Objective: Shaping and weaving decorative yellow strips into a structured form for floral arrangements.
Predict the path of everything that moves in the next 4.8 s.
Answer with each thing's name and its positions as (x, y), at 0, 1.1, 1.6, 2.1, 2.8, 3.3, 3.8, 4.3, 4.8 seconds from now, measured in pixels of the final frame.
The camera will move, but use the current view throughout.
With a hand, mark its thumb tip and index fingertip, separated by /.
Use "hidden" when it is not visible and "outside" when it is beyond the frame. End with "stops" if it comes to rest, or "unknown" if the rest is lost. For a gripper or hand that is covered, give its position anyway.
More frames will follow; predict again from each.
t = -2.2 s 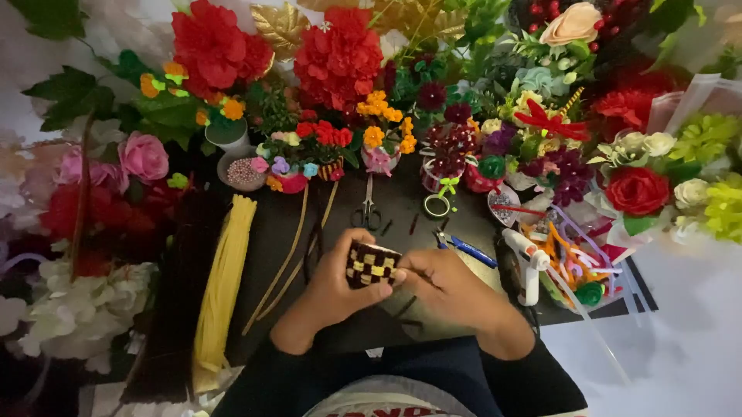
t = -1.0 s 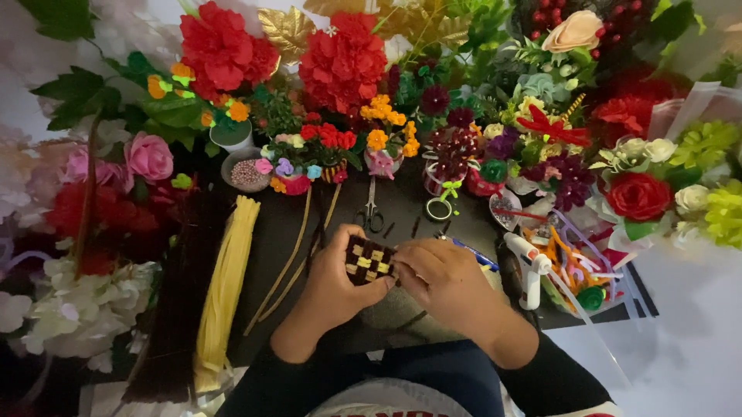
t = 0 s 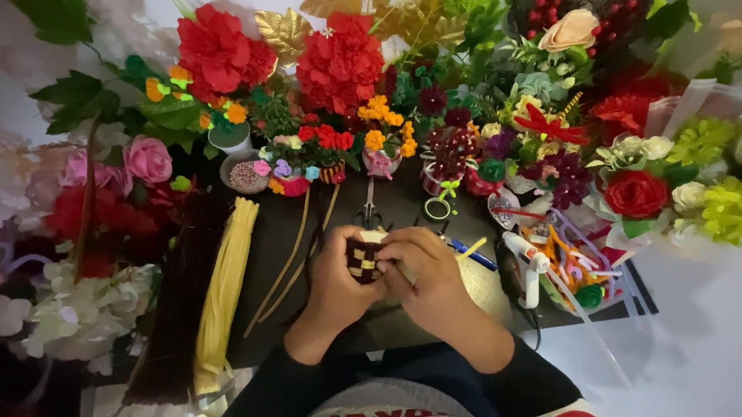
paper cup with woven yellow and brown pipe cleaners: (366, 256) (370, 253) (350, 241) (329, 244) (322, 238) (318, 220) (323, 221) (382, 267) (382, 271)
dark brown pipe cleaner: (313, 247) (313, 247) hidden hidden (369, 230) (376, 230) (387, 230) (455, 317) (427, 320)
left hand: (384, 265)/(364, 239) (373, 261)/(367, 248) (351, 250)/(339, 229) (315, 249)/(303, 235) (317, 247)/(313, 235) (324, 245)/(308, 236) (335, 225)/(329, 216) (375, 252)/(383, 241) (387, 267)/(395, 256)
right hand: (381, 260)/(381, 255) (368, 261)/(370, 248) (384, 243)/(383, 237) (312, 296)/(310, 297) (395, 206)/(393, 194) (326, 247)/(320, 249) (461, 204)/(432, 202) (445, 249)/(441, 232) (408, 273)/(397, 270)

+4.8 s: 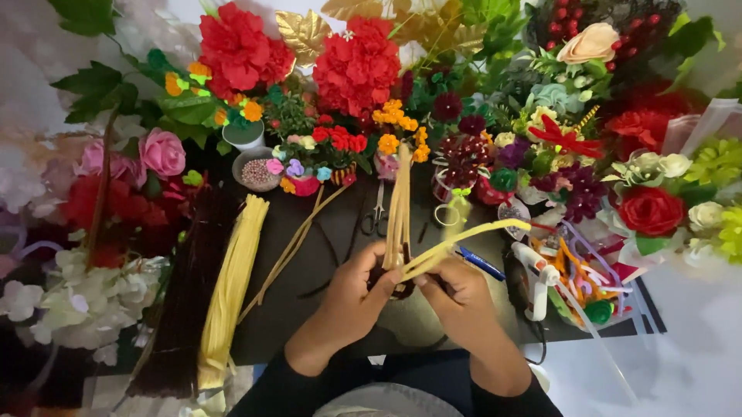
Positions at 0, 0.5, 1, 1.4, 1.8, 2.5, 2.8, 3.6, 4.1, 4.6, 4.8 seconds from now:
paper cup with woven yellow and brown pipe cleaners: (394, 273) (391, 282) (390, 279) (388, 276) (384, 281) (388, 281) (387, 274) (393, 265) (391, 267) (392, 261) (389, 258)
dark brown pipe cleaner: (442, 324) (418, 336) (416, 337) (409, 338) (418, 340) (435, 344) hidden hidden hidden hidden hidden
left hand: (399, 270)/(408, 259) (396, 284)/(401, 260) (394, 283)/(403, 254) (396, 285)/(386, 245) (391, 297)/(375, 239) (398, 296)/(371, 219) (394, 292)/(363, 215) (385, 286)/(390, 233) (387, 288)/(381, 227) (393, 273)/(394, 235) (397, 272)/(401, 254)
right hand: (419, 277)/(409, 273) (410, 280)/(407, 277) (416, 284)/(398, 270) (412, 283)/(401, 267) (417, 290)/(398, 272) (403, 291)/(400, 268) (403, 295)/(399, 272) (406, 293)/(404, 265) (405, 289)/(397, 272) (409, 269)/(404, 273) (412, 281)/(407, 270)

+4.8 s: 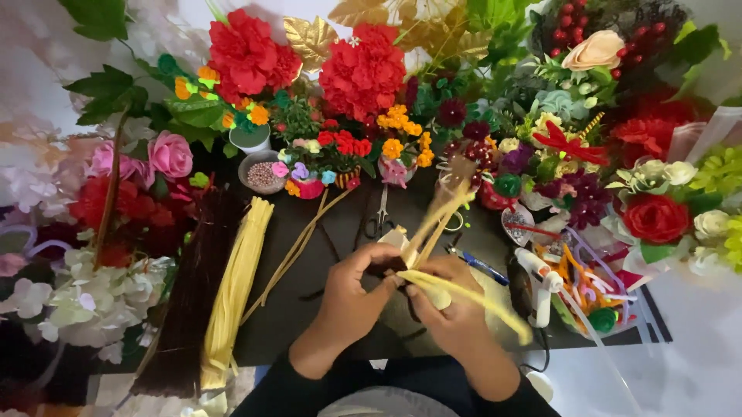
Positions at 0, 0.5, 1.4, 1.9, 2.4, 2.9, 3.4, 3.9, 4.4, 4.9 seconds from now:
paper cup with woven yellow and brown pipe cleaners: (392, 261) (392, 269) (394, 281) (391, 279) (394, 270) (395, 279) (393, 279) (384, 273) (385, 280) (383, 281)
dark brown pipe cleaner: hidden (422, 344) (435, 295) (433, 287) (432, 279) (434, 280) (419, 275) (402, 269) (408, 279) (408, 277)
left hand: (400, 275)/(404, 258) (391, 270)/(387, 252) (401, 278)/(407, 272) (397, 272)/(395, 265) (406, 276)/(398, 272) (397, 279)/(389, 266) (397, 287)/(389, 273) (395, 291)/(391, 280) (391, 297)/(395, 286) (389, 298)/(395, 289)
right hand: (414, 285)/(410, 274) (424, 280)/(410, 268) (425, 291)/(411, 289) (417, 279)/(414, 280) (425, 276)/(408, 269) (424, 277)/(403, 262) (424, 270)/(410, 266) (418, 262)/(404, 263) (430, 280)/(415, 287) (430, 271)/(419, 273)

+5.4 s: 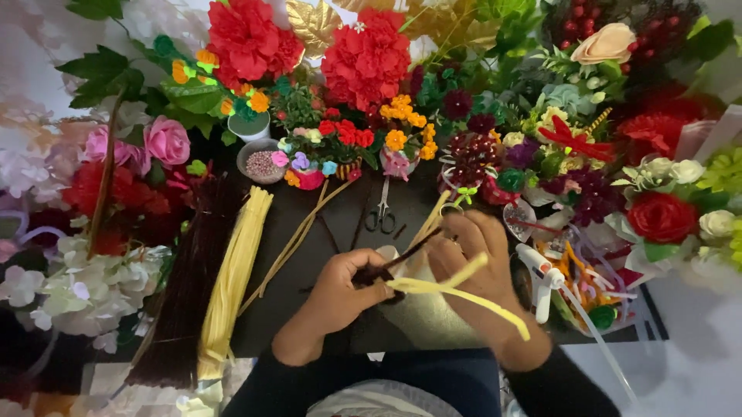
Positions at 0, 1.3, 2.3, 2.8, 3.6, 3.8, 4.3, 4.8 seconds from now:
paper cup with woven yellow and brown pipe cleaners: (384, 272) (389, 269) (390, 283) (367, 258) (355, 245) (351, 240) (349, 234) (358, 236)
dark brown pipe cleaner: (417, 247) (430, 281) (440, 288) (471, 319) hidden hidden hidden hidden
left hand: (392, 287)/(393, 279) (379, 258)/(385, 270) (405, 287)/(391, 304) (385, 267)/(379, 272) (373, 251)/(367, 259) (377, 245)/(368, 251) (376, 237)/(368, 238) (368, 230)/(367, 249)
right hand: (432, 241)/(436, 248) (396, 267)/(391, 276) (405, 252)/(402, 221) (388, 271)/(393, 268) (376, 253)/(372, 245) (386, 264)/(391, 237) (395, 243)/(398, 238) (391, 257)/(382, 231)

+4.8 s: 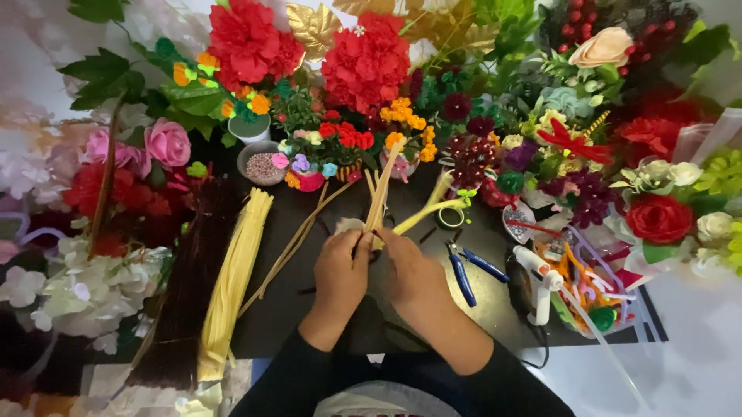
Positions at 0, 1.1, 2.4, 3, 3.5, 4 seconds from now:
paper cup with woven yellow and brown pipe cleaners: (359, 237) (388, 262) (391, 277) (396, 276) stops
left hand: (369, 232)/(368, 250) (378, 258)/(384, 247) (391, 275)/(398, 276) (391, 274)/(390, 264) (386, 270)/(392, 267) (393, 277)/(397, 271)
right hand: (392, 259)/(383, 232) (411, 277)/(403, 266) (403, 284)/(401, 283) (417, 285)/(406, 273) stops

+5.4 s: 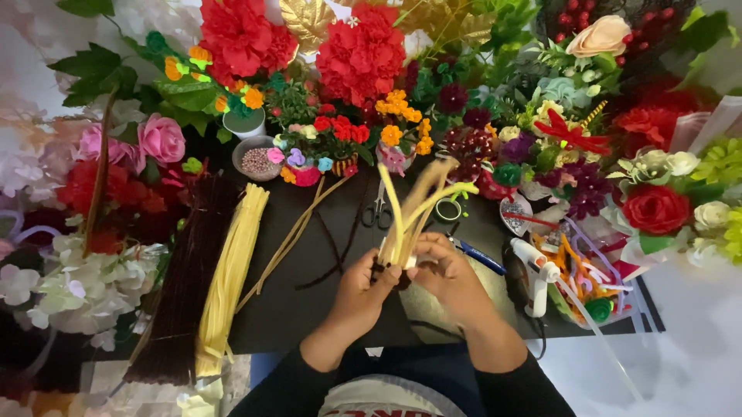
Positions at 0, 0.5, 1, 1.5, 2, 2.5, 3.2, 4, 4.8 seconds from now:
dark brown pipe cleaner: (432, 328) (427, 275) (453, 258) (480, 241) (413, 233) (430, 288) (430, 304) (430, 319) (428, 281)
left hand: (399, 266)/(400, 266) (396, 262)/(399, 262) (399, 263)/(403, 258) (388, 261)/(393, 256) (371, 257)/(377, 253) (386, 263)/(392, 253) (382, 271)/(383, 257) (379, 264)/(387, 268) (395, 273)/(392, 263)
right hand: (405, 270)/(402, 252) (421, 282)/(416, 261) (414, 251)/(416, 251) (399, 264)/(408, 244) (404, 275)/(406, 263) (406, 272)/(406, 263) (418, 279)/(406, 267) (414, 277)/(406, 270) (407, 277)/(393, 272)

